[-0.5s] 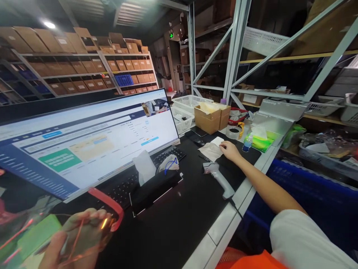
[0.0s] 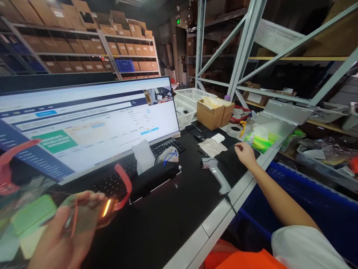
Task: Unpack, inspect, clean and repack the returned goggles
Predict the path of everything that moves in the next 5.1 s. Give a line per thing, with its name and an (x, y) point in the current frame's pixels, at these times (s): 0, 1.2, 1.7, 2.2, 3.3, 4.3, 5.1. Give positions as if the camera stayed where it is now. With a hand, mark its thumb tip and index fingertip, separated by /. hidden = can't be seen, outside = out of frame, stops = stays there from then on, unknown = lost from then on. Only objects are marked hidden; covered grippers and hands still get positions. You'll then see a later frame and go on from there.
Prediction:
red-framed goggles: (67, 205) (62, 202) (75, 202) (63, 197) (65, 212) (95, 191) (71, 199)
white translucent bag: (143, 156) (143, 156) (143, 156) (143, 156) (143, 156) (143, 156) (138, 163)
small white wipe: (218, 138) hidden (217, 123) hidden hidden hidden hidden
left hand: (73, 198)/(86, 196) (73, 199)/(80, 198) (72, 198)/(80, 195) (69, 193)/(76, 190) (65, 213)/(69, 197) (91, 199)/(84, 198) (64, 207)/(67, 199)

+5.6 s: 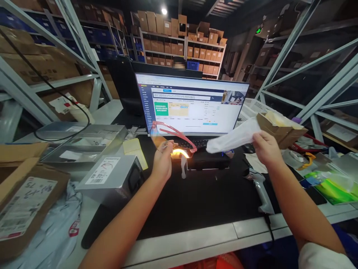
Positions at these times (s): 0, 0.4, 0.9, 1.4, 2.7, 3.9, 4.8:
red-framed goggles: (169, 142) (172, 143) (172, 144) (158, 140) (158, 139) (174, 151) (162, 144)
white translucent bag: (232, 138) (217, 137) (209, 143) (201, 149) hidden hidden hidden
narrow translucent temple sleeve: (183, 167) (183, 167) (183, 167) (164, 202) hidden (209, 155) (234, 175)
left hand: (172, 141)/(172, 142) (173, 143)/(173, 144) (173, 143)/(172, 143) (161, 139)/(161, 141) (164, 145)/(165, 142) (175, 147)/(182, 147) (166, 145)/(166, 141)
right hand: (248, 132)/(243, 135) (226, 131)/(233, 140) (199, 153)/(205, 157) (171, 184)/(173, 183) outside (195, 142)/(192, 142) (212, 149)/(213, 148)

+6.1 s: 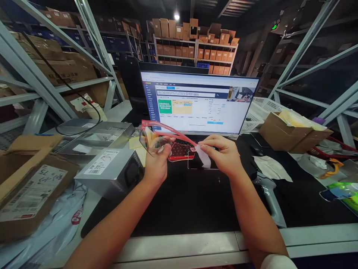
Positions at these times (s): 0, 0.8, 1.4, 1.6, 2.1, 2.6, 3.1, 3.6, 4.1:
red-framed goggles: (165, 140) (167, 144) (169, 144) (169, 144) (170, 144) (171, 144) (175, 145) (170, 143) (177, 144)
left hand: (170, 144)/(168, 140) (171, 146)/(170, 142) (173, 146)/(170, 142) (173, 146)/(170, 142) (173, 147)/(173, 142) (174, 147)/(173, 142) (177, 148)/(176, 143) (175, 146)/(174, 143) (180, 147)/(177, 143)
right hand: (200, 146)/(197, 145) (196, 143)/(194, 142) (200, 144)/(198, 143) (202, 145)/(200, 146) (204, 142)/(202, 145) (204, 143)/(202, 146) (203, 145)/(202, 150) (204, 141)/(203, 145) (215, 136)/(215, 139)

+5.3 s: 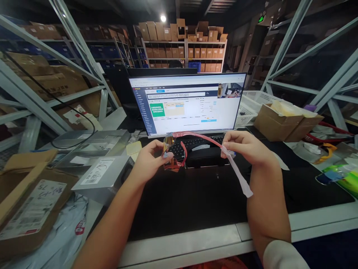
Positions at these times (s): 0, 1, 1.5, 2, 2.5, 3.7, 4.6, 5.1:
red-framed goggles: (178, 147) (176, 148) (159, 143) (146, 144) (153, 145) (154, 147) (163, 142) (162, 142)
white translucent bag: (200, 147) (200, 147) (197, 149) (198, 135) (186, 150) (183, 181) (194, 177) (186, 167)
narrow translucent temple sleeve: (237, 173) (183, 142) (166, 136) (148, 133) (162, 135) (166, 140) (170, 134) (169, 133)
left hand: (173, 153)/(167, 151) (177, 149)/(173, 146) (165, 143)/(163, 141) (148, 142)/(155, 140) (154, 148)/(148, 146) (157, 149)/(153, 145) (163, 143)/(162, 145) (164, 144)/(164, 135)
right hand: (222, 145)/(226, 149) (209, 127)/(203, 121) (200, 151)/(202, 153) (208, 140)/(206, 147) (191, 148)/(188, 143) (184, 156)/(177, 145) (186, 152)/(180, 136) (186, 151)/(184, 135)

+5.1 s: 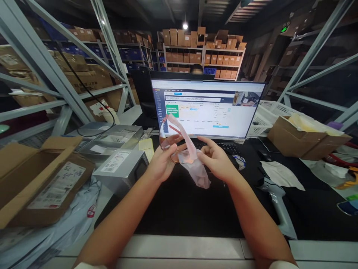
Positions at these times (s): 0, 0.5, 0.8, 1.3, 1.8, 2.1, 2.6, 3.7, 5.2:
red-framed goggles: (176, 142) (178, 149) (181, 153) (175, 148) (179, 150) (199, 179) (193, 152) (197, 154) (194, 156)
white translucent bag: (196, 170) (189, 161) (193, 162) (193, 158) (182, 168) (198, 179) (193, 162) (191, 160) (191, 169)
left hand: (179, 144)/(179, 135) (183, 154)/(176, 141) (187, 158)/(181, 142) (183, 153)/(174, 140) (182, 152)/(175, 140) (196, 181)/(201, 165) (191, 155)/(186, 138) (183, 158)/(184, 160) (186, 161)/(181, 163)
right hand: (197, 153)/(197, 138) (195, 162)/(198, 166) (196, 153)/(203, 164) (200, 156)/(197, 163) (186, 169)/(180, 171) (201, 168)/(203, 170) (196, 147)/(196, 150) (194, 149)/(198, 155) (204, 148)/(209, 156)

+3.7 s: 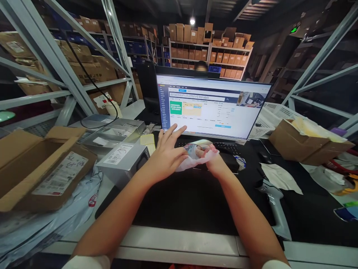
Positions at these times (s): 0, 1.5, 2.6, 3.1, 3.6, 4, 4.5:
white translucent bag: (193, 158) (192, 166) (214, 162) (297, 146) (283, 148) (222, 175) (236, 155)
grey drawstring pouch: (241, 162) (241, 162) (241, 162) (240, 139) (239, 105) (191, 159) (201, 160)
left hand: (185, 155)/(186, 157) (188, 158)/(183, 160) (217, 129)/(213, 138) (251, 169)/(250, 166) (231, 101)/(237, 100) (190, 134)/(197, 137) (194, 161)/(209, 152)
right hand: (196, 147)/(200, 153) (206, 147)/(210, 155) (220, 138)/(207, 141) (333, 138)/(326, 137) (290, 135)/(275, 134) (204, 163)/(210, 171) (274, 137)/(248, 133)

